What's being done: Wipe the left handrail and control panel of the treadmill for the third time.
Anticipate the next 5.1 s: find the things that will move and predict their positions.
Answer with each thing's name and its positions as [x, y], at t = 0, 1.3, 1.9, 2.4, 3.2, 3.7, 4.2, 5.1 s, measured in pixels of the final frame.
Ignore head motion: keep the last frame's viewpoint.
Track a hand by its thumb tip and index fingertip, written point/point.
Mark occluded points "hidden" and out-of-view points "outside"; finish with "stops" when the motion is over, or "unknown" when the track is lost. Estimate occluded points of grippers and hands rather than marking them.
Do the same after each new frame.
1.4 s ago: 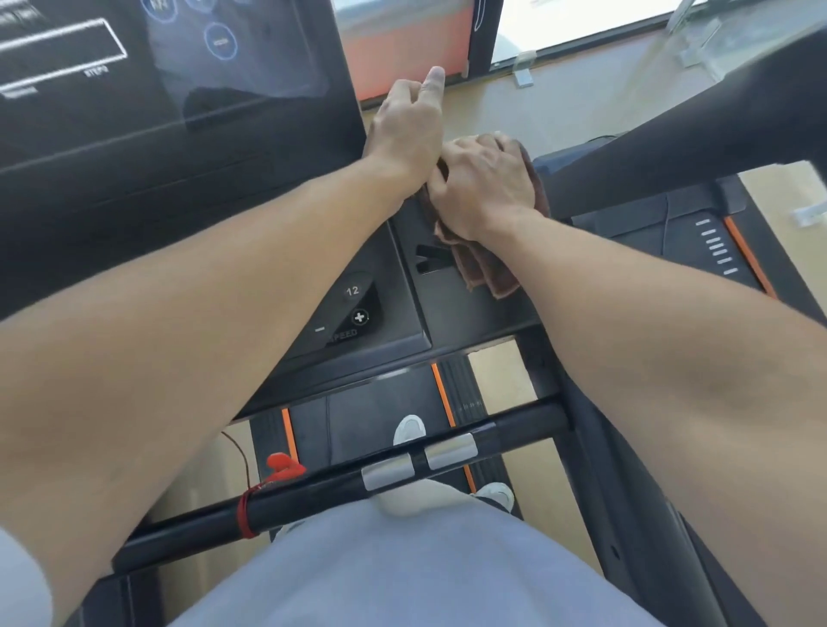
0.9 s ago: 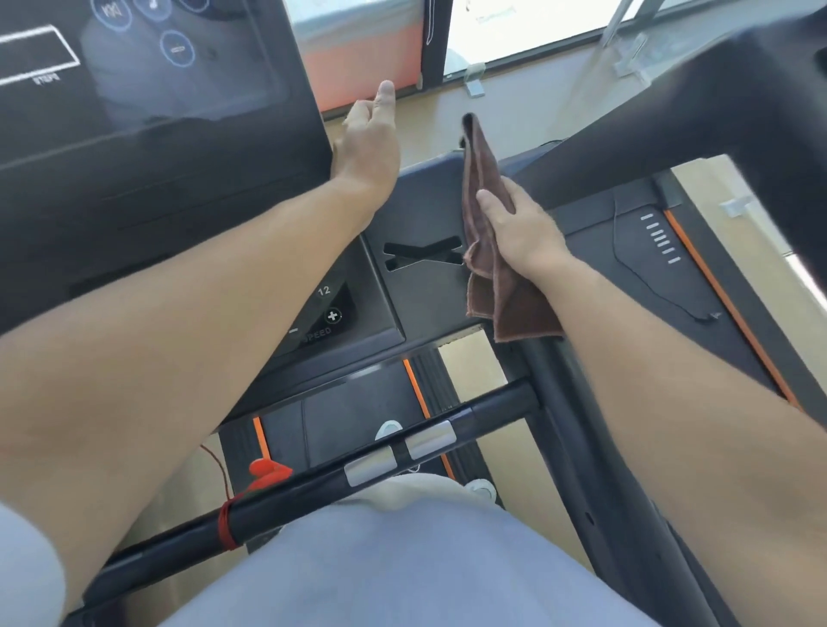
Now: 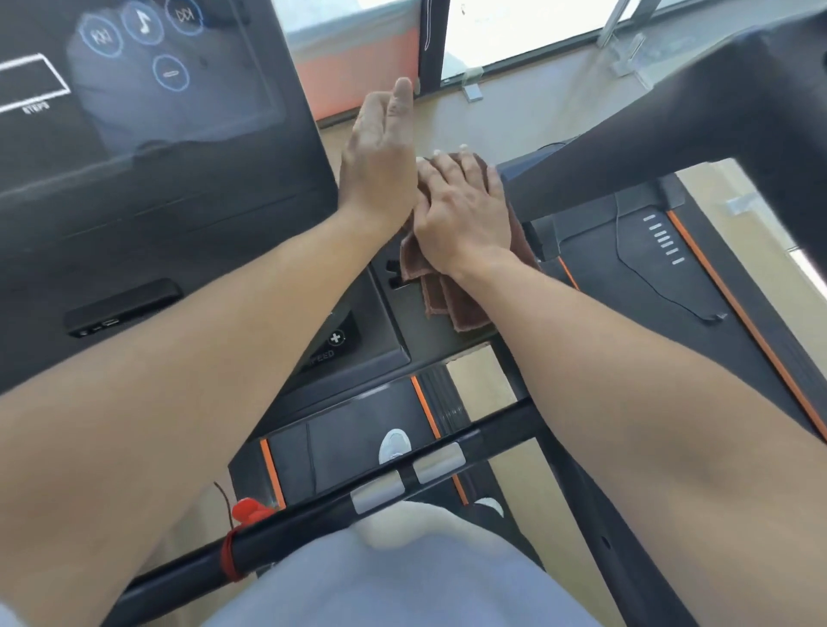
brown towel: [459, 252] [618, 540] [510, 342] [454, 177] [526, 346] [638, 575] [632, 547] [661, 536]
left hand: [390, 93]/[410, 123] [577, 557]/[576, 539] [458, 275]/[465, 243] [433, 270]/[416, 191] [459, 340]/[450, 283] outside/[623, 588] [674, 624]/[600, 518] [726, 587]/[692, 522]
right hand: [420, 190]/[424, 160] [597, 564]/[676, 480] [523, 312]/[559, 297] [455, 148]/[480, 168] [523, 361]/[540, 320] outside/[692, 515] [617, 565]/[657, 513] [652, 561]/[630, 525]

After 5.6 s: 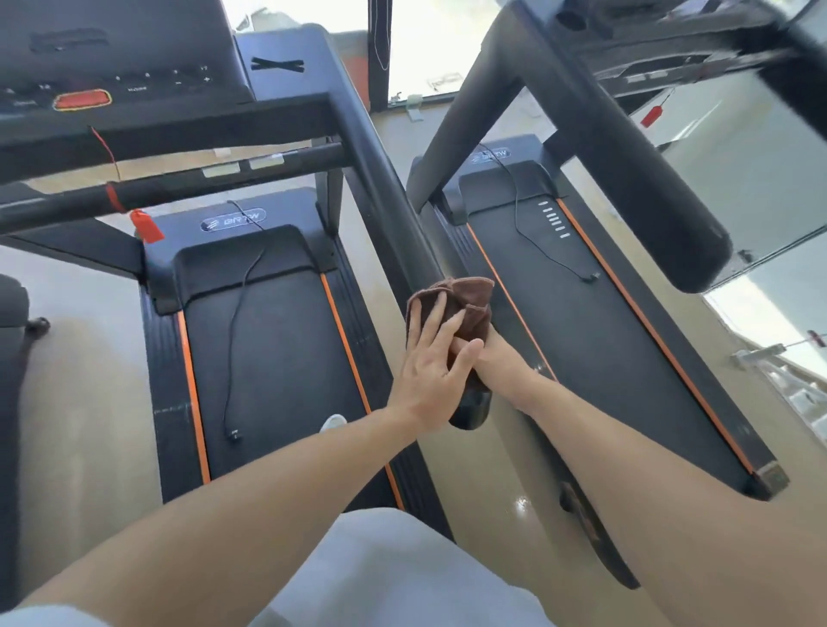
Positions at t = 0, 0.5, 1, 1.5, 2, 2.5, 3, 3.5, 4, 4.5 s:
brown towel: [452, 310] [462, 378] [437, 346] [444, 342] [447, 301] [478, 222] [489, 235] [458, 273] [436, 289] [440, 259]
left hand: [471, 336]/[463, 308] [469, 396]/[436, 367] [405, 274]/[403, 277] [429, 285]/[423, 288] [447, 226]/[463, 232] [341, 124]/[369, 130] [328, 117]/[350, 128] [430, 226]/[459, 143] [414, 236]/[462, 160] [430, 291]/[420, 197]
right hand: [441, 335]/[445, 310] [454, 405]/[497, 350] [411, 332]/[441, 280] [452, 268]/[450, 279] [466, 253]/[461, 255] [646, 202]/[638, 188] [636, 162]/[606, 160] [502, 233]/[500, 223] [443, 228]/[445, 164] [460, 159]/[485, 167]

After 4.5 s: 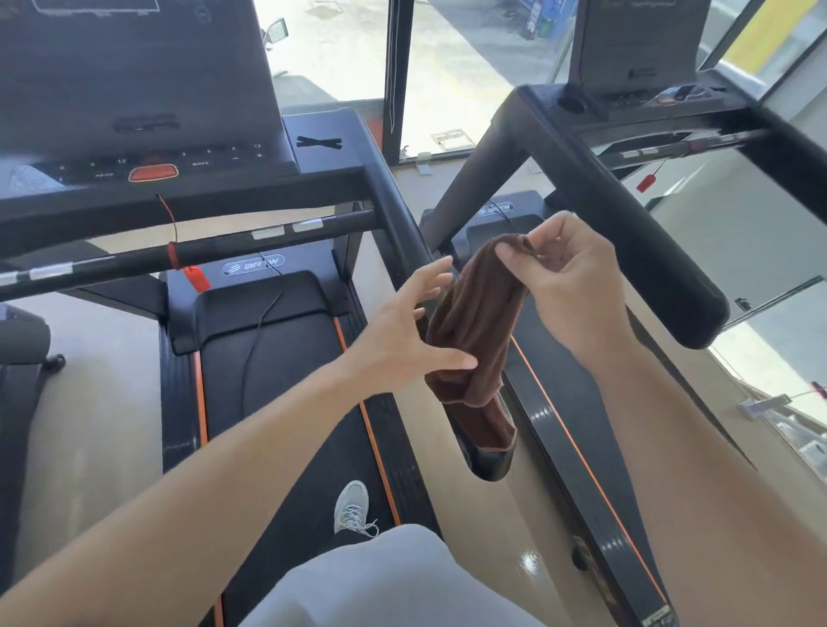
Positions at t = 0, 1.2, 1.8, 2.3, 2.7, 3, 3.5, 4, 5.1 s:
brown towel: [481, 330] [468, 391] [413, 276] [367, 207] [362, 191] [354, 145] [350, 134] [388, 218] [511, 461]
left hand: [468, 354]/[459, 273] [446, 384]/[466, 402] [383, 271]/[389, 279] [341, 168]/[339, 158] [349, 129]/[329, 123] [354, 128]/[326, 116] [356, 121]/[321, 107] [381, 199]/[365, 192] [539, 475]/[488, 473]
right hand: [499, 249]/[520, 257] [452, 378]/[479, 361] [396, 269]/[441, 254] [368, 180]/[399, 171] [356, 146]/[381, 140] [346, 116]/[369, 117] [342, 108]/[358, 116] [375, 224]/[409, 199] [522, 485]/[510, 461]

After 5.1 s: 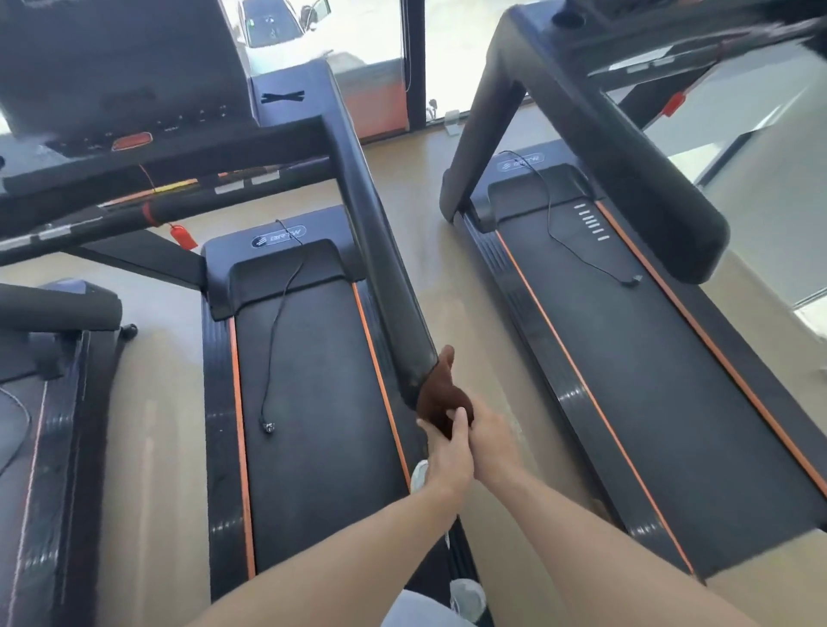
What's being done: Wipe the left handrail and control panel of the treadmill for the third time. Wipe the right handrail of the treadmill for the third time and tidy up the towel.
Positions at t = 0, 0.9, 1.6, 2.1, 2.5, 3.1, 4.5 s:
brown towel: [443, 394] [638, 241] [664, 197] [628, 126] [595, 103] [638, 152] [732, 62]
left hand: [461, 405]/[427, 408] [616, 234]/[605, 242] [672, 149]/[645, 194] [621, 82]/[632, 109] [601, 30]/[566, 70] [635, 133]/[606, 138] [705, 38]/[715, 50]
right hand: [451, 416]/[444, 395] [668, 225]/[673, 227] [659, 203]/[691, 167] [607, 124]/[620, 108] [569, 101]/[585, 116] [653, 140]/[628, 162] [764, 91]/[751, 84]

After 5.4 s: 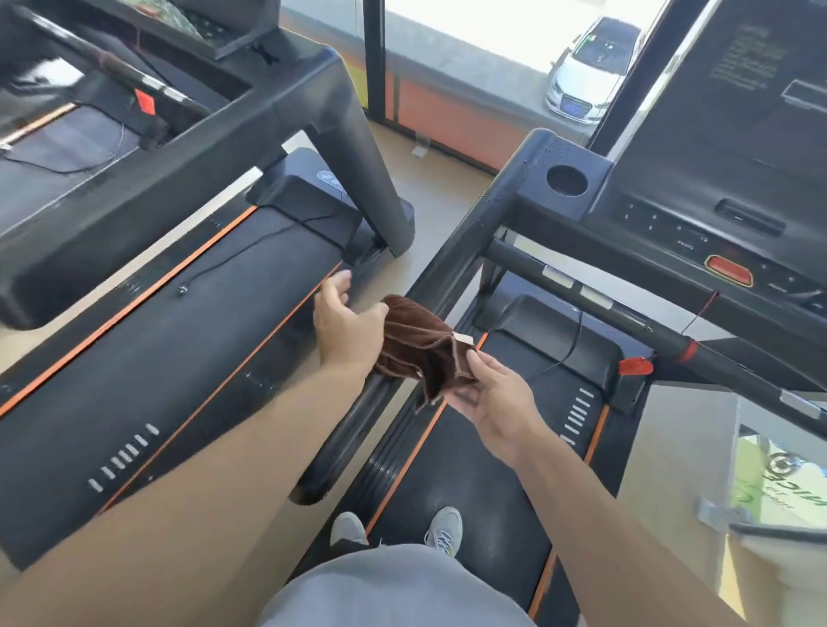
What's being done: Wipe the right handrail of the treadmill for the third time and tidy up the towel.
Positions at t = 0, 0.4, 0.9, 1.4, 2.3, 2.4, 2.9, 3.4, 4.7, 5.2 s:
brown towel: [420, 346] [403, 340] [424, 337] [494, 356] [486, 385] [490, 365] [485, 386] [535, 335] [463, 378] [471, 400]
left hand: [384, 306]/[357, 283] [452, 356]/[451, 360] [320, 291]/[341, 308] [264, 263]/[278, 277] [490, 312]/[473, 258] [497, 305]/[485, 263] [494, 302]/[497, 272] [421, 377]/[436, 356] [483, 327]/[477, 315] [466, 336]/[453, 352]
right hand: [467, 356]/[451, 353] [441, 360]/[451, 363] [520, 287]/[528, 294] [791, 250]/[791, 260] [514, 355]/[506, 341] [504, 330]/[506, 317] [505, 289]/[505, 282] [656, 243]/[651, 246] [490, 332]/[488, 324] [471, 358]/[471, 349]

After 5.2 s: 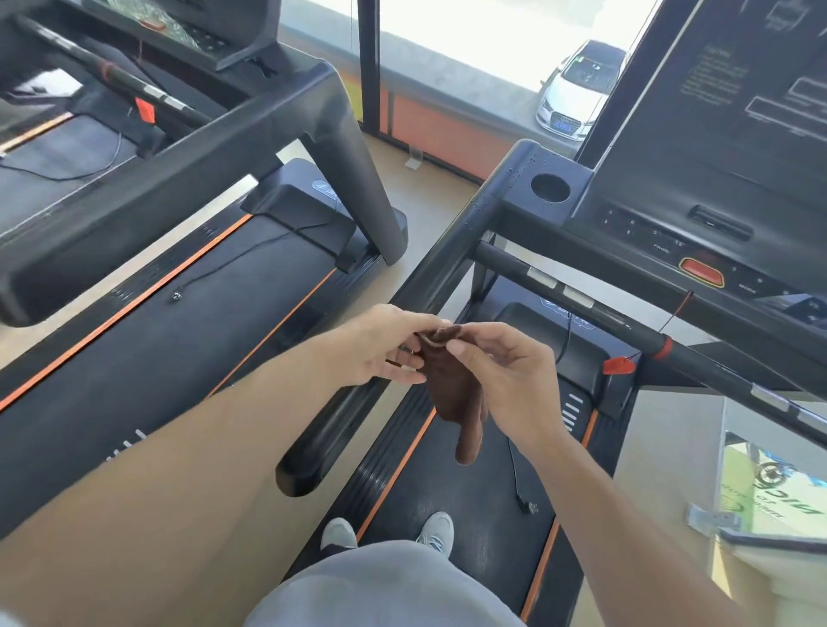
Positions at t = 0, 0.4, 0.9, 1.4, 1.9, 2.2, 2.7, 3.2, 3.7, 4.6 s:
brown towel: [455, 385] [442, 420] [448, 369] [346, 374] [387, 335] [432, 279] [480, 225] [531, 176] [537, 183] [534, 170]
left hand: [450, 326]/[439, 342] [410, 387]/[410, 394] [405, 302]/[430, 309] [280, 326]/[292, 331] [356, 298]/[381, 324] [403, 241]/[418, 271] [469, 172]/[470, 201] [542, 123]/[518, 137] [554, 139]/[534, 129] [526, 185]/[521, 180]
right hand: [455, 346]/[454, 336] [450, 371]/[446, 362] [463, 346]/[467, 352] [331, 399]/[325, 380] [365, 329]/[358, 324] [409, 266]/[407, 271] [469, 193]/[461, 207] [529, 151]/[524, 136] [536, 160]/[536, 146] [519, 196]/[540, 191]

